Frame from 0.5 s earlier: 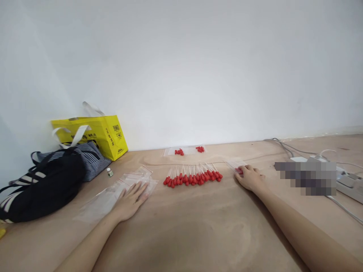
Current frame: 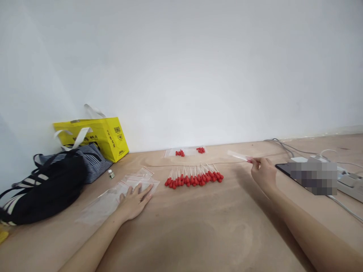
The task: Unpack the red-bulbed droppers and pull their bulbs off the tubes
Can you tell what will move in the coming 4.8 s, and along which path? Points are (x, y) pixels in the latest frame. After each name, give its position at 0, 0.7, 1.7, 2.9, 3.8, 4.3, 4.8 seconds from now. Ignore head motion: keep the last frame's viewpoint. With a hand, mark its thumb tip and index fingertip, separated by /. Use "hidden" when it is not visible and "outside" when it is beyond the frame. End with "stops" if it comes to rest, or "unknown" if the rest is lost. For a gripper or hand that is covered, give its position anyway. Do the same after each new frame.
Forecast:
clear zip bag: (241, 157) (188, 215) (197, 216) (204, 215) (205, 217) (205, 214) (207, 211)
left hand: (151, 194)/(151, 185) (157, 185)/(158, 177) (184, 209)/(179, 208) (198, 210)/(189, 216) (196, 207)/(191, 214) (196, 207)/(190, 215) (189, 208)/(193, 206)
right hand: (253, 162)/(251, 163) (205, 217)/(201, 217) (203, 239)/(205, 229) (192, 206)/(188, 206) (196, 206)/(189, 207) (197, 212)/(195, 214) (198, 212)/(196, 214)

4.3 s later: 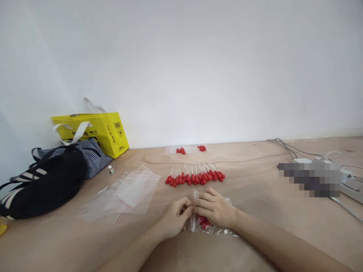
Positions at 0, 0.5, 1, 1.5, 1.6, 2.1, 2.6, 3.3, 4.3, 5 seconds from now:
clear zip bag: (208, 215) (209, 212) (209, 211) (208, 212) (209, 212) (208, 210) (209, 211) (207, 211) (204, 208) (204, 208)
left hand: (198, 207)/(191, 214) (190, 207)/(194, 205) (191, 210)/(195, 217) (192, 211)/(196, 218) (192, 211)/(197, 219) (194, 196)/(191, 205) (191, 198)/(190, 208) (190, 196)/(190, 207) (190, 205)/(196, 201) (200, 210)/(202, 202)
right hand: (198, 211)/(196, 213) (199, 212)/(197, 213) (199, 211)/(196, 212) (196, 213)/(199, 216) (197, 214)/(199, 217) (199, 213)/(198, 215) (197, 213)/(196, 214) (196, 214)/(199, 216) (215, 222)/(205, 195) (212, 220)/(202, 196)

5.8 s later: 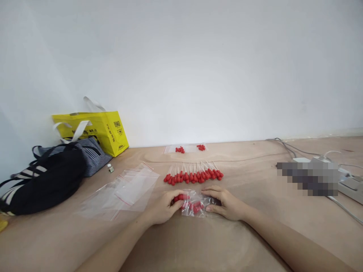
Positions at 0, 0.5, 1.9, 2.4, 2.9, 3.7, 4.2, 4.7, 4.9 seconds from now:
clear zip bag: (199, 205) (198, 205) (198, 205) (198, 204) (200, 206) (198, 203) (198, 206) (192, 218) (163, 180)
small bunch of red-bulbed droppers: (183, 198) (169, 199) (178, 175) (175, 174) (175, 174) hidden hidden hidden hidden
small bunch of red-bulbed droppers: (200, 207) (200, 207) (200, 207) (200, 207) (193, 207) (178, 172) (176, 173) (176, 173) hidden
left hand: (183, 202)/(189, 197) (169, 201)/(171, 204) (177, 178)/(180, 170) (185, 204)/(187, 206) (195, 209)/(200, 208) (176, 173)/(179, 173) (193, 181)/(194, 182) (184, 204)/(184, 196) (152, 182)/(149, 175)
right hand: (207, 212)/(200, 193) (208, 211)/(200, 194) (207, 210)/(200, 195) (206, 210)/(200, 195) (203, 207)/(197, 198) (207, 205)/(200, 197) (206, 206)/(199, 199) (207, 220)/(196, 205) (207, 211)/(199, 202)

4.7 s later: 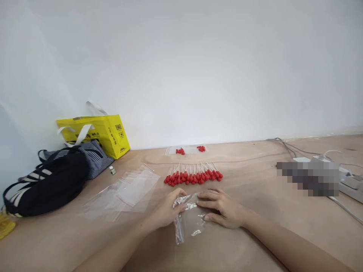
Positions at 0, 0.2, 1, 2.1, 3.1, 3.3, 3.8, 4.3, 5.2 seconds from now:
clear zip bag: (192, 218) (162, 182) (143, 183) stops
red dropper bulb: hidden hidden hidden hidden (186, 193) (187, 193) (188, 195) (189, 197) (148, 181)
left hand: (184, 205)/(184, 197) (153, 183)/(150, 177) (185, 189)/(184, 174) (181, 203)/(184, 193) (190, 196)/(192, 193) (187, 196)/(191, 188) (187, 195)/(191, 194) (184, 197)/(190, 198) (149, 181)/(150, 174)
right hand: (206, 220)/(196, 205) (207, 212)/(199, 203) (198, 190)/(201, 171) (205, 176)/(201, 173) (196, 195)/(192, 191) (197, 193)/(194, 192) (196, 194)/(195, 195) (197, 196)/(198, 198) (204, 193)/(194, 190)

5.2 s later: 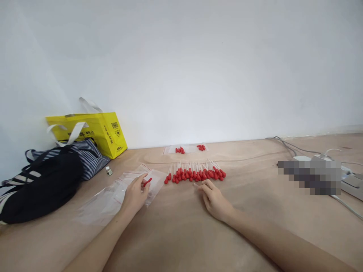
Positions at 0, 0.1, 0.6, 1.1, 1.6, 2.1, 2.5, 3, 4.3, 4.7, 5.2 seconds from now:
red dropper bulb: (147, 182) (146, 182) (156, 188) stops
clear dropper tube: (197, 186) (195, 187) (194, 190) (191, 199) stops
red dropper bulb: hidden hidden hidden hidden (170, 165) (189, 196) (189, 192) (192, 199) hidden (165, 191) (165, 191)
clear dropper tube: hidden hidden hidden hidden (173, 156) (198, 196) (201, 192) (200, 199) (189, 196) (186, 200) (186, 200)
left hand: (149, 182)/(150, 175) (147, 183)/(147, 175) (159, 187)/(157, 182) (180, 171)/(177, 169) (170, 171)/(170, 165) (185, 197)/(188, 195) (189, 197)/(191, 192) (191, 199)/(188, 205) (176, 185)/(175, 176) (192, 173)/(192, 172) (189, 169)/(190, 169)
right hand: (206, 193)/(196, 191) (203, 193)/(195, 194) (198, 197)/(193, 196) (215, 191)/(213, 194) (206, 200)/(203, 202) (198, 195)/(195, 191) (202, 191)/(201, 194) (201, 198)/(199, 200) (191, 201)/(187, 196) (200, 211)/(193, 199) (199, 210)/(193, 201)

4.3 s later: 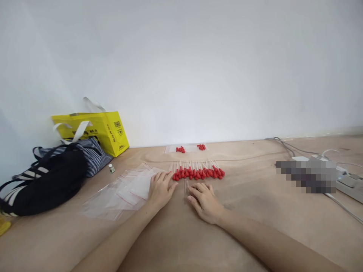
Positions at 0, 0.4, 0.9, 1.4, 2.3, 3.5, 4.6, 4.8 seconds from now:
red dropper bulb: hidden hidden (186, 169) (189, 198) (189, 201) (168, 186) (171, 185) (171, 185)
clear dropper tube: hidden hidden (192, 163) (195, 197) (194, 200) (188, 186) (190, 195) (190, 195)
red-bulbed dropper: hidden hidden hidden hidden hidden hidden (177, 179) (188, 193)
left hand: (176, 183)/(176, 174) (192, 172)/(192, 170) (189, 168)/(190, 168) (179, 203)/(188, 203) (188, 201)/(190, 201) (170, 187)/(172, 184) (174, 184)/(177, 179) (181, 195)/(185, 191)
right hand: (191, 198)/(187, 193) (199, 207)/(192, 196) (198, 206)/(192, 198) (198, 198)/(190, 191) (201, 199)/(195, 200) (194, 188)/(187, 188) (203, 191)/(198, 181) (198, 192)/(192, 182)

